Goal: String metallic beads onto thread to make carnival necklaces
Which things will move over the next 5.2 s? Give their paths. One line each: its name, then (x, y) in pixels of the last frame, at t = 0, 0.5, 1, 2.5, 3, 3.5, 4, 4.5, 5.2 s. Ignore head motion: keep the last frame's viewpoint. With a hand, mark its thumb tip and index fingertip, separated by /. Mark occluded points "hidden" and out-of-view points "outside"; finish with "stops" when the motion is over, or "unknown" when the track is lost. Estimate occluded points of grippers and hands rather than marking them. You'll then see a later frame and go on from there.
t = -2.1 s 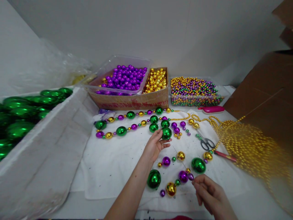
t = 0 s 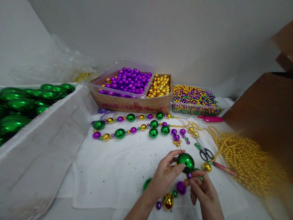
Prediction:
long beading needle with thread: (183, 153) (164, 133) (192, 124) hidden hidden hidden (207, 155) (180, 167) (179, 162)
partly strung bead necklace: (181, 188) (181, 188) (181, 188) (165, 177) (164, 176) (166, 181) stops
large green bead: (185, 163) (171, 146) (179, 155) (152, 154) (147, 159) (142, 166) stops
small purple bead: (190, 175) (172, 153) (176, 164) hidden hidden hidden hidden hidden hidden
small gold bead: hidden hidden hidden hidden hidden hidden (178, 144) (165, 143) (165, 144)
left hand: (184, 165)/(185, 154) (166, 130)/(166, 132) (188, 144)/(188, 134) (157, 157)/(153, 156) (149, 171)/(149, 170) (172, 148)/(174, 148) (178, 145)/(181, 144) (164, 144)/(164, 141) (164, 144)/(165, 142)
right hand: (190, 180)/(191, 179) (184, 154)/(178, 140) (193, 133)/(187, 135) unknown

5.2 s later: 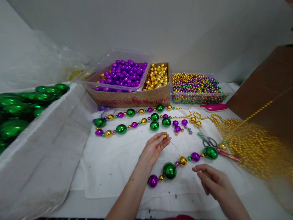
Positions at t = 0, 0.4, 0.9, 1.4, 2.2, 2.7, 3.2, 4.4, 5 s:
long beading needle with thread: (181, 153) (189, 145) (198, 144) (199, 145) (180, 156) (179, 155) (181, 154) (190, 119) (235, 70)
small gold bead: (165, 136) (195, 160) (204, 161) (204, 159) (191, 172) (192, 170) (190, 167) (193, 144) (185, 162)
medium purple bead: (178, 129) (178, 129) (176, 127) (175, 129) (168, 134) (166, 136) (171, 139) (196, 139) (186, 154)
left hand: (164, 136)/(166, 134) (178, 140)/(180, 138) (181, 130)/(182, 128) (178, 130)/(178, 126) (165, 135)/(167, 129) (163, 137)/(165, 133) (170, 141)/(169, 131) (189, 111)/(195, 113) (198, 142)/(201, 131)
right hand: (197, 171)/(193, 171) (196, 163)/(195, 167) (208, 164)/(206, 168) (209, 164)/(207, 168) (195, 176)/(193, 182) (195, 176)/(193, 181) (193, 173)/(192, 179) (198, 135)/(194, 124) (229, 91)/(228, 96)

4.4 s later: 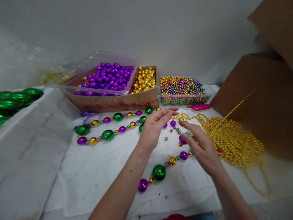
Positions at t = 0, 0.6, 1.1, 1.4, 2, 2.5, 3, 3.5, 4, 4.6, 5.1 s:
long beading needle with thread: (173, 121) (202, 77) (230, 107) (220, 116) (195, 136) (176, 153) (173, 155) (174, 155) (174, 157) (192, 137) (179, 149)
small gold bead: (180, 144) (172, 162) (150, 160) (141, 159) stops
medium purple bead: (183, 139) (171, 154) (152, 157) stops
small green bead: hidden hidden hidden hidden (184, 134) (160, 135) (158, 138) (158, 138) (158, 139) (199, 158) (192, 163)
medium gold bead: (181, 120) (181, 120) (181, 120) (181, 120) (181, 120) (181, 120) (181, 120) (181, 120) (181, 120) (182, 120) (177, 130)
left hand: (172, 114)/(177, 115) (182, 142)/(185, 131) (166, 142)/(168, 141) (184, 134)/(187, 134) (186, 136)/(187, 135) (159, 135)/(162, 134) (157, 138)/(161, 137) (157, 139)/(159, 135) (157, 139)/(158, 136) (183, 127)/(188, 124) (180, 133)/(181, 129)
right hand: (182, 135)/(178, 126) (200, 94)/(200, 99) (223, 134)/(222, 137) (218, 144)/(215, 146) (208, 152)/(204, 151) (190, 168)/(184, 164) (189, 174)/(183, 170) (189, 174)/(183, 170) (189, 175)/(183, 173) (200, 162)/(198, 166) (195, 165)/(193, 170)

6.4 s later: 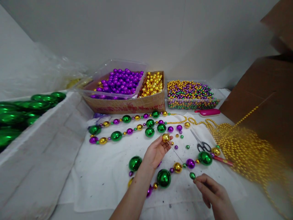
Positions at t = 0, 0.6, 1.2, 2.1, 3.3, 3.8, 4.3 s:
long beading needle with thread: (180, 159) (180, 159) (181, 161) (177, 145) (199, 110) (254, 108) (223, 120)
small green bead: (192, 175) (192, 176) (192, 176) (185, 164) hidden (149, 163) (147, 170)
medium gold bead: (166, 138) (167, 140) (170, 144) (180, 157) hidden (155, 158) (154, 171)
left hand: (163, 137)/(168, 135) (164, 140)/(169, 136) (167, 144)/(171, 138) (181, 160)/(182, 151) (181, 160)/(184, 158) (164, 152)/(162, 159) (157, 146)/(159, 154)
right hand: (196, 181)/(195, 186) (195, 182)/(194, 186) (193, 181)/(192, 185) (185, 165)/(188, 163) (198, 122)/(194, 123) (241, 131)/(240, 135) (222, 147)/(220, 148)

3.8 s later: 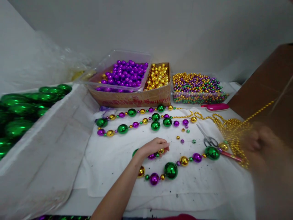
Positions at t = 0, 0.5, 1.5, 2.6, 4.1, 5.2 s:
long beading needle with thread: (277, 101) (236, 114) (208, 136) (200, 149) (184, 155) (183, 150)
small green bead: (157, 155) (154, 162) stops
medium gold bead: (161, 150) (160, 163) stops
small purple bead: (182, 141) (182, 141) (182, 141) (179, 133) (167, 136) (191, 161)
left hand: (171, 145)/(169, 152) (164, 139)/(165, 146) (159, 134)/(161, 134) (184, 136)/(186, 134) (165, 135)/(167, 135) (162, 129)/(156, 122)
right hand: (258, 125)/(256, 130) (234, 142)/(230, 142) (220, 156)/(215, 152) (217, 161)/(209, 157) (198, 171)/(192, 168) (193, 165)/(192, 169)

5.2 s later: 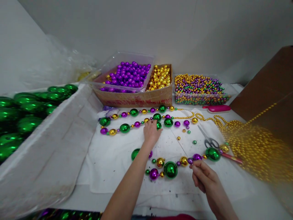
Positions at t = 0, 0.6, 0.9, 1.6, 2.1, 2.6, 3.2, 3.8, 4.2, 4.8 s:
long beading needle with thread: (183, 150) (179, 154) (179, 153) (182, 153) (169, 130) (174, 118) (273, 90) (216, 133) (197, 144) (192, 151)
small purple bead: (190, 161) (188, 165) (188, 165) (188, 162) (181, 143) (173, 146) (163, 150) (155, 154) hidden hidden
large green bead: (157, 125) (163, 132) (165, 133) (173, 139) (174, 135) (180, 148) (174, 150) (168, 153) stops
small gold bead: (179, 138) (179, 138) (179, 138) (179, 138) (179, 138) (179, 138) (179, 138) (180, 129) (183, 129) (178, 130)
left hand: (163, 129)/(157, 122) (160, 129)/(163, 129) (161, 131)/(165, 131) (170, 138)/(172, 136) (168, 124)/(173, 125) (179, 116)/(186, 116) (176, 151)/(177, 151) (184, 131)/(188, 130) (184, 130)/(184, 129) (178, 132)/(177, 130)
right hand: (192, 165)/(191, 170) (191, 170)/(189, 174) (191, 170)/(188, 174) (191, 168)/(188, 169) (183, 149)/(182, 143) (184, 134)/(181, 137) (248, 125)/(247, 129) (225, 155)/(222, 157) (208, 159)/(206, 164) (202, 164)/(201, 168)

